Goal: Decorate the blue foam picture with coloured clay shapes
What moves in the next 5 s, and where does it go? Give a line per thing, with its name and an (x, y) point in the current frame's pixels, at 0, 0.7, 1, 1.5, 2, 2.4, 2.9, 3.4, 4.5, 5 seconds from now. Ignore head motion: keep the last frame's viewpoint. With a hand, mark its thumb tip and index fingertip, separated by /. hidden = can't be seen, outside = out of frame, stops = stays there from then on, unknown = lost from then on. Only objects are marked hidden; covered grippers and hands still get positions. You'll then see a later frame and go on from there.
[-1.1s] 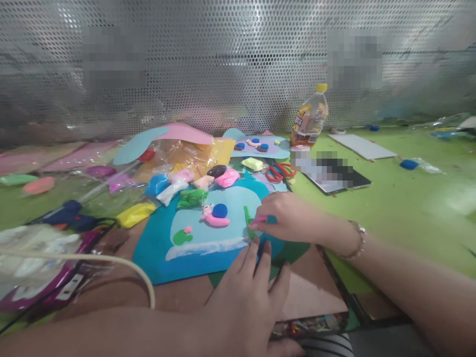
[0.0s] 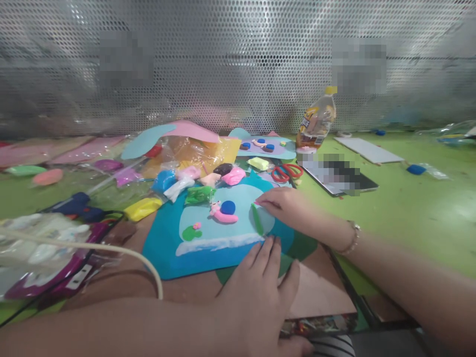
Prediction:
pink clay sculpting tool: (259, 205) (260, 206) (261, 206) (260, 206) (260, 207) (262, 190) (267, 192) (259, 194) (262, 205) (262, 205)
blue foam picture: (222, 224) (223, 225) (223, 225) (223, 225) (223, 225) (222, 224) (221, 228) (226, 235) stops
left hand: (315, 353)/(298, 264) (317, 353)/(300, 263) (314, 354)/(299, 263) (317, 351)/(300, 263) (317, 353)/(300, 264) (316, 353)/(301, 264) (315, 350)/(299, 269) (312, 344)/(305, 286) (316, 336)/(319, 282) (319, 337)/(318, 283)
right hand: (263, 203)/(257, 205) (259, 205)/(257, 206) (260, 206)/(258, 208) (262, 208)/(258, 210) (264, 206)/(260, 207) (276, 193)/(263, 196) (267, 197)/(259, 201) (264, 202)/(256, 203) (261, 207)/(249, 199) (262, 207)/(248, 198)

